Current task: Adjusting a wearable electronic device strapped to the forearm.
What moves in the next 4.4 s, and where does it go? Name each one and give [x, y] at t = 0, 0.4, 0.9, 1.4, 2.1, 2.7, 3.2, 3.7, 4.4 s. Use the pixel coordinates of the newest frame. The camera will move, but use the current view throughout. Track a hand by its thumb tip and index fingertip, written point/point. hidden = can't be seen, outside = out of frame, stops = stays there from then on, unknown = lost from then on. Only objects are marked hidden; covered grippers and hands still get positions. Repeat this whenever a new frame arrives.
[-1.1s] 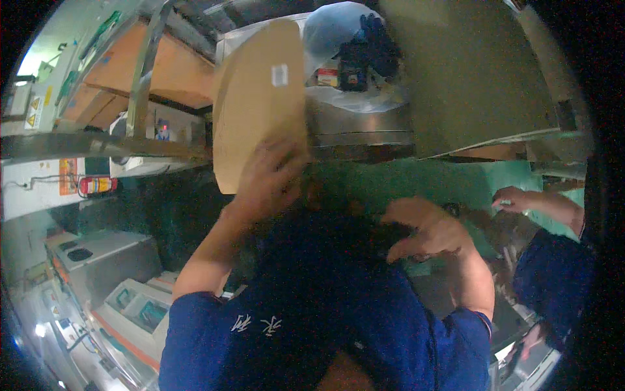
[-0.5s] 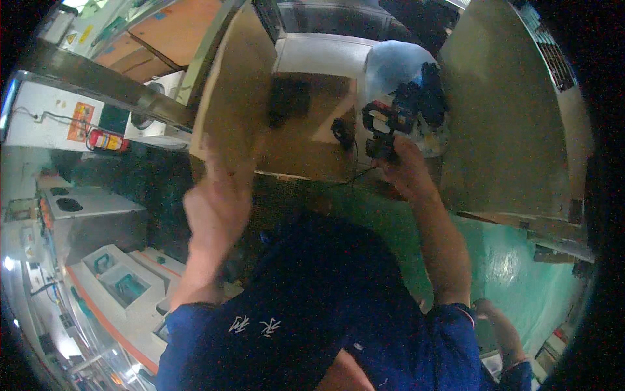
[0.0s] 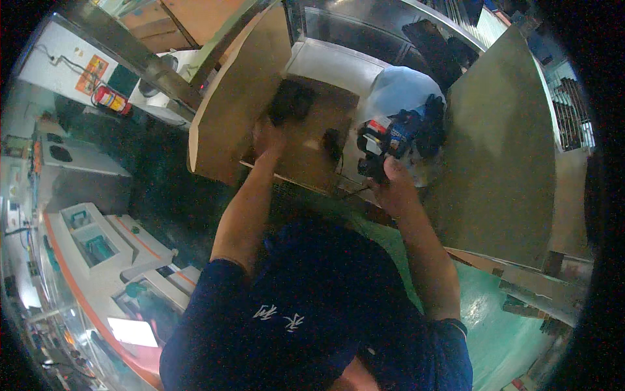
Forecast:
brown cardboard box with hinged lid: [271, 119] [283, 114] [298, 125] [307, 121] [293, 111] stops
black wearable device with loop strap: [372, 153] [384, 165] [377, 152] [367, 144] [355, 134] [358, 129] [346, 130] [335, 130] [336, 148]
small black wired module: [332, 144] [332, 144] [328, 142] [324, 141] [313, 129] [313, 130] [317, 134] [316, 133] [317, 140]
left hand: [280, 124]/[264, 116] [293, 118]/[273, 110] [300, 124]/[314, 123] [309, 121]/[323, 120] [307, 137]/[313, 110] [304, 134]/[313, 114] [302, 126]/[317, 118] [307, 134]/[319, 119] [310, 145]/[327, 124]
right hand: [370, 172]/[376, 159] [400, 169]/[384, 168] [396, 153]/[377, 151] [385, 153]/[364, 146] [355, 153]/[348, 138] [358, 148]/[353, 134] [348, 145]/[343, 136] [346, 132]/[333, 136] [343, 133]/[330, 137]

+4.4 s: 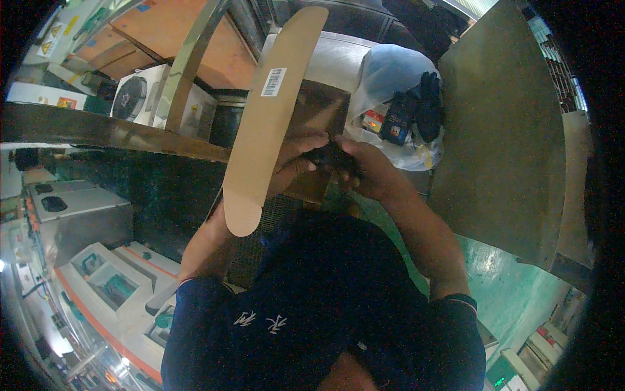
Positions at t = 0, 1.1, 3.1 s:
left hand: [309, 165]/[324, 141] [313, 156]/[318, 131] [303, 258]/[307, 252]
right hand: [341, 142]/[327, 145] [336, 133]/[321, 140] [388, 214]/[388, 220]

